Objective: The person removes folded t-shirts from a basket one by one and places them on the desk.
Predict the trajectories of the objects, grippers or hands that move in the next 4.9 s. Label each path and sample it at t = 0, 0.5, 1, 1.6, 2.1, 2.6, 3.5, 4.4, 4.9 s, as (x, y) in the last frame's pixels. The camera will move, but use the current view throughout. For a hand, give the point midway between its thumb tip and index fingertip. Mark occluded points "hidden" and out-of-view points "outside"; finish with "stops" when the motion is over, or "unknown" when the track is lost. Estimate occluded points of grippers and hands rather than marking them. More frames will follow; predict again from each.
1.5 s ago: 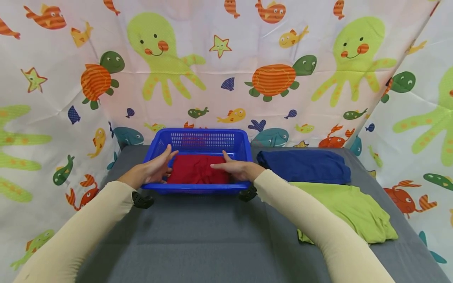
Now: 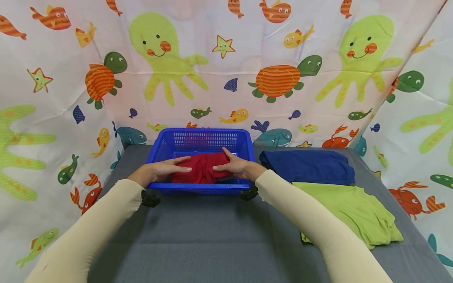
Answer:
red folded t-shirt: (201, 169) (200, 168) (202, 163) (203, 159) (205, 156) (207, 154) (218, 157) (242, 167) (253, 176)
left hand: (193, 163) (191, 163) (189, 154) (186, 148) (184, 146) (185, 146) (195, 149) (216, 157) (226, 165)
right hand: (220, 157) (220, 157) (222, 150) (226, 150) (231, 148) (234, 145) (247, 148) (270, 159) (281, 169)

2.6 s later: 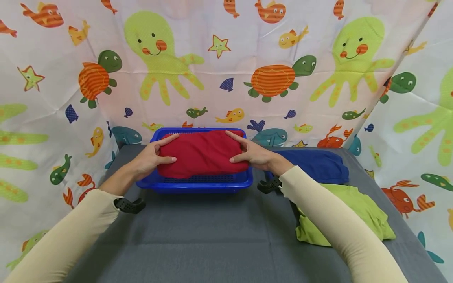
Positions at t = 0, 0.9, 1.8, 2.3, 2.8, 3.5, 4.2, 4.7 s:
red folded t-shirt: (202, 154) (213, 157) (238, 167) (248, 176) (256, 193) (266, 208) (254, 218) (251, 218)
left hand: (181, 146) (190, 149) (211, 157) (221, 165) (229, 183) (239, 205) (226, 214) (224, 212)
right hand: (229, 145) (242, 149) (265, 160) (276, 169) (283, 185) (291, 201) (276, 206) (274, 206)

